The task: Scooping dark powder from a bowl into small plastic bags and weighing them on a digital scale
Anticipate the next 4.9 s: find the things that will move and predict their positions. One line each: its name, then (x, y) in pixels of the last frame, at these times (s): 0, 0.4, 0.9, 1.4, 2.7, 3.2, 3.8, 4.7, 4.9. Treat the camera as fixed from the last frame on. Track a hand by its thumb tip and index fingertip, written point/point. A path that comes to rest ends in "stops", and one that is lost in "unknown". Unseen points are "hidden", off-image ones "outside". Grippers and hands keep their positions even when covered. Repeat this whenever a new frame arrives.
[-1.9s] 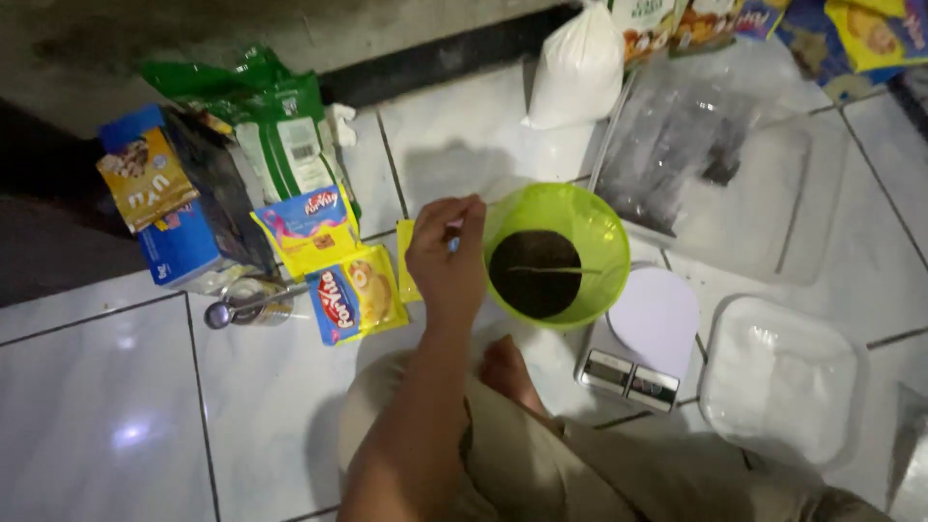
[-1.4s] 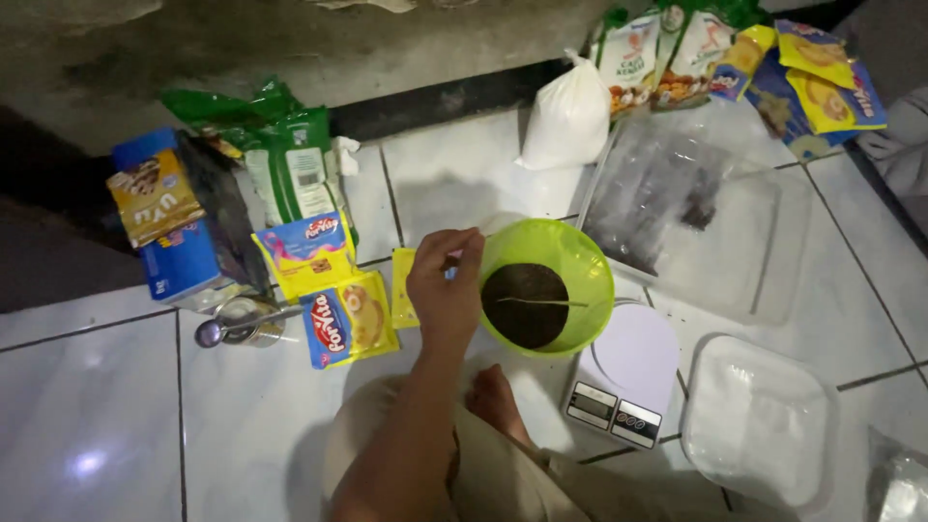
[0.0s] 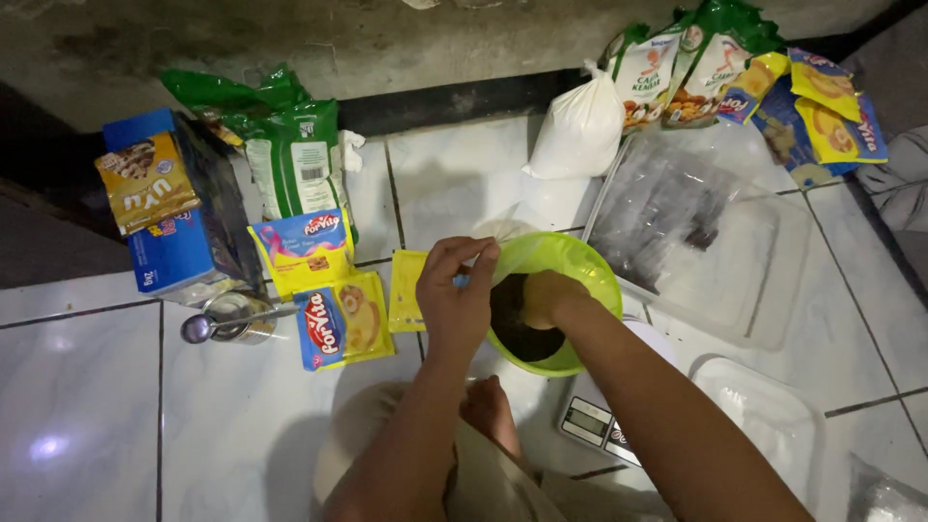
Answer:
metal spoon: hidden hidden (556, 314) (642, 279) (647, 251) (588, 285) (541, 311) (643, 271) (627, 272)
small clear plastic bag: (506, 245) (510, 248) (516, 282) (536, 295) (518, 283) (522, 287) (523, 287) (538, 300) (538, 307)
left hand: (495, 248)/(493, 241) (496, 248)/(493, 241) (503, 270)/(502, 260) (522, 281)/(522, 277) (509, 269)/(505, 264) (513, 270)/(508, 265) (512, 269)/(509, 264) (522, 279)/(525, 271) (527, 282)/(529, 275)
right hand: (528, 309)/(538, 307) (529, 309)/(537, 311) (572, 313)/(581, 321) (681, 284)/(655, 281) (683, 286)/(688, 298) (546, 313)/(554, 311) (542, 313)/(555, 316) (698, 275)/(668, 279) (664, 272)/(656, 282)

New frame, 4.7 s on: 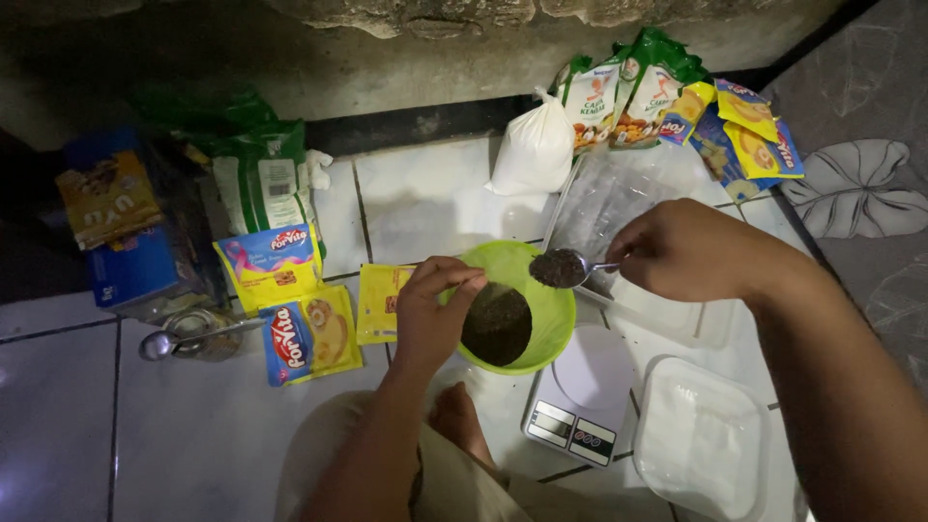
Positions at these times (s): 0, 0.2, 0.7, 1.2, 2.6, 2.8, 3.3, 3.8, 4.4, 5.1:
metal spoon: (587, 267) (574, 268) (548, 266) (593, 279) hidden hidden (518, 307) stops
small clear plastic bag: (496, 299) (496, 305) (501, 300) (485, 292) (531, 313) (525, 313) (635, 359) (593, 364) stops
left hand: (481, 279)/(483, 272) (485, 282)/(487, 275) (495, 281)/(495, 279) (464, 269)/(464, 264) (514, 304)/(508, 298) (510, 303)/(507, 299) (445, 259)/(447, 260) (441, 256)/(444, 260) stops
right hand: (632, 267)/(609, 274) (603, 266)/(599, 277) (571, 270)/(581, 276) (623, 285)/(634, 310) (553, 291)/(527, 291) (545, 294)/(530, 280) (682, 352)/(665, 333) (629, 368)/(629, 352) (656, 369)/(665, 361) (661, 371)/(666, 363)

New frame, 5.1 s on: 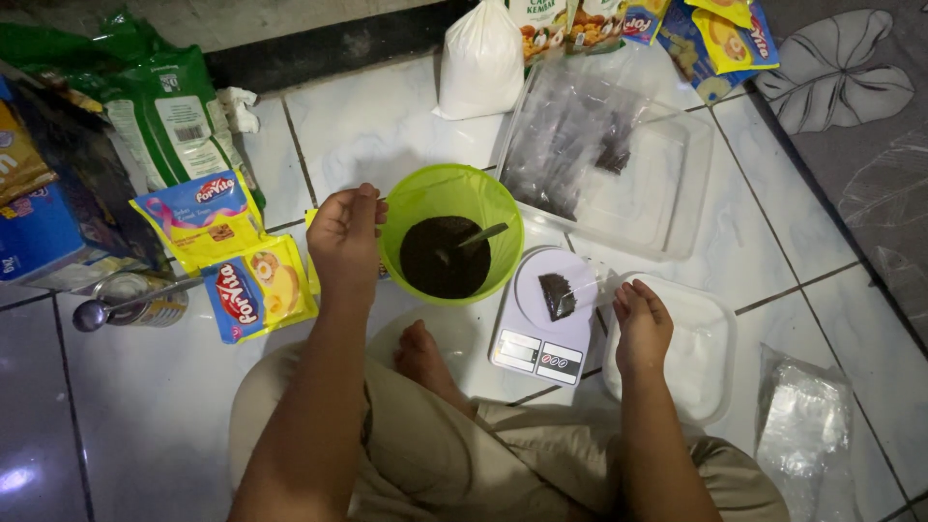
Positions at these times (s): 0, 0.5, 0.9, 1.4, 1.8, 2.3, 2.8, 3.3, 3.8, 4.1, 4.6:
small clear plastic bag: (564, 294) (564, 294) (564, 294) (564, 294) (564, 294) (563, 296) (563, 296) (583, 275) (649, 185) (623, 169) (616, 156)
left hand: (365, 188)/(376, 198) (365, 189)/(378, 199) (364, 193)/(374, 200) (341, 234)/(339, 226) (439, 374)/(419, 357) (473, 404)/(467, 351) (473, 365)/(458, 342) (475, 365)/(461, 340) (473, 367)/(461, 347) (471, 369)/(456, 356) (473, 369)/(453, 358)
right hand: (627, 291)/(634, 283) (628, 294)/(635, 284) (631, 295)/(638, 286) (697, 328)/(700, 312) (677, 344)/(671, 336) (605, 297)/(613, 291) (596, 298)/(603, 288) (607, 270)/(604, 263) (677, 178)/(674, 170) (651, 158)/(644, 155) (647, 136)/(646, 127)

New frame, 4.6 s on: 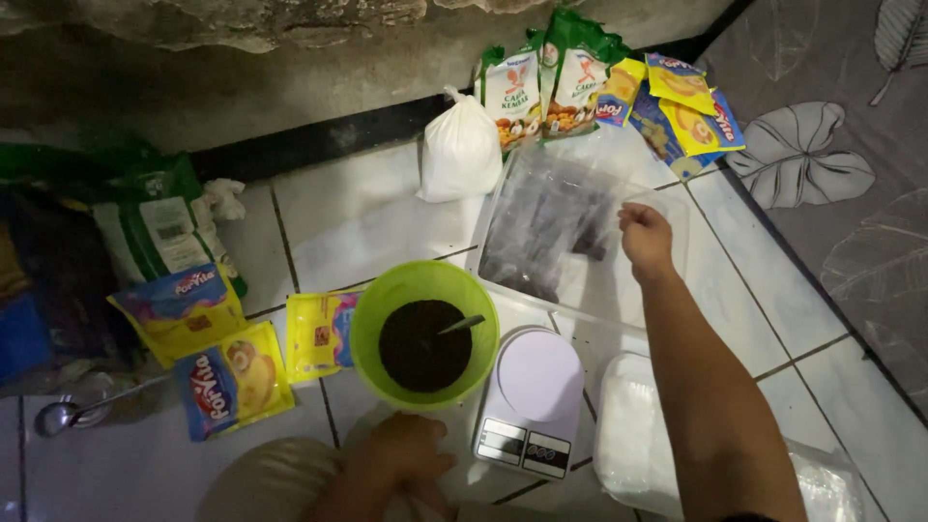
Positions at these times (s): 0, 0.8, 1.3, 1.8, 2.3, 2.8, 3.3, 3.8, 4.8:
small clear plastic bag: hidden hidden (646, 437) (550, 503) (523, 463) (530, 456) (519, 465) (528, 479) (364, 338)
left hand: (455, 463)/(434, 448) (454, 451)/(441, 423) (442, 453)/(431, 422) (526, 506)/(516, 439) (518, 472)/(503, 449) (515, 463)/(496, 451) (529, 482)/(514, 456) (531, 493)/(516, 470) (333, 339)/(332, 336)
right hand: (623, 216)/(622, 207) (645, 434)/(663, 422) (653, 429)/(654, 422) (564, 499)/(558, 475) (548, 475)/(548, 445) (559, 458)/(564, 450) (555, 472)/(546, 449) (560, 473)/(540, 475) (429, 321)/(431, 317)

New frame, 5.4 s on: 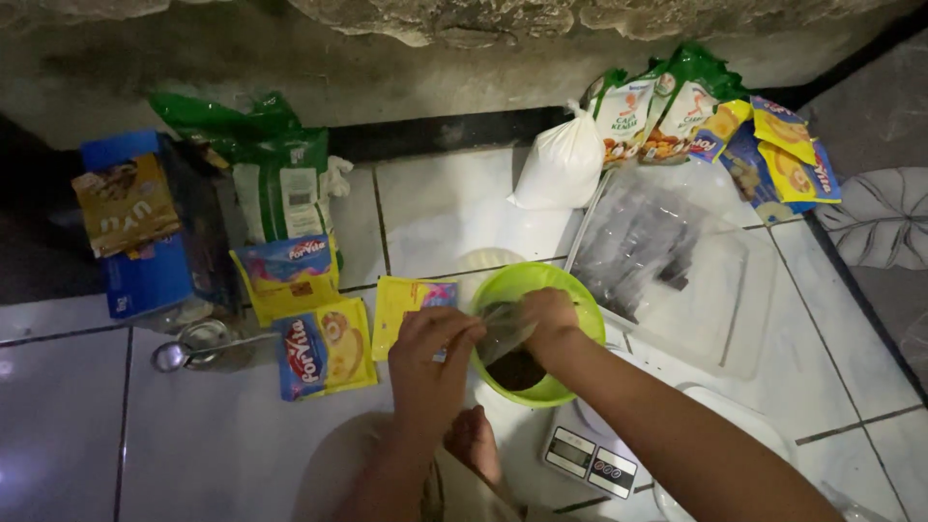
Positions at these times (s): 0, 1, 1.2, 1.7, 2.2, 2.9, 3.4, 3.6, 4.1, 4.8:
metal spoon: hidden (522, 322) (541, 329) (617, 322) (584, 325) (608, 283) (569, 305) (556, 312) (529, 327) (602, 317)
left hand: (476, 327)/(481, 322) (473, 329)/(473, 327) (477, 332)/(482, 329) (497, 330)/(497, 324) (503, 330)/(503, 326) (495, 321)/(494, 321) (477, 321)/(481, 320) (490, 336)/(489, 332) (484, 329)/(484, 326) (501, 332)/(496, 327)
right hand: (520, 322)/(523, 326) (537, 336)/(537, 341) (559, 335)/(555, 341) (636, 323)/(633, 335) (593, 324)/(599, 333) (632, 293)/(636, 315) (523, 319)/(528, 325) (494, 337)/(498, 334) (536, 333)/(547, 334) (615, 321)/(612, 321)

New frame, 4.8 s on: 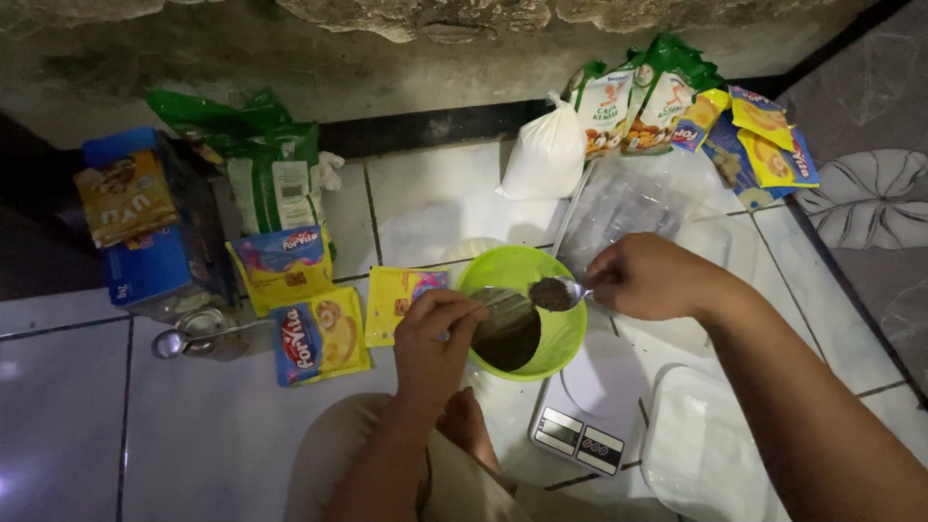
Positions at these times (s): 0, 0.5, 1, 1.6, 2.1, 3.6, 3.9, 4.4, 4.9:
metal spoon: (580, 293) (541, 299) (577, 274) hidden hidden (524, 309) stops
small clear plastic bag: (503, 310) (510, 309) (496, 304) (513, 308) (507, 316) (597, 374) stops
left hand: (483, 309)/(479, 305) (497, 309)/(495, 308) (480, 300)/(480, 299) (500, 302)/(493, 302) (454, 300)/(461, 286) (445, 292)/(448, 279) stops
right hand: (591, 296)/(590, 298) (551, 302)/(566, 303) (608, 281)/(606, 300) (544, 302)/(520, 274) (523, 320)/(517, 313) (658, 377)/(665, 370) (664, 378)/(669, 373) (658, 378)/(661, 374) (652, 377)/(655, 371)

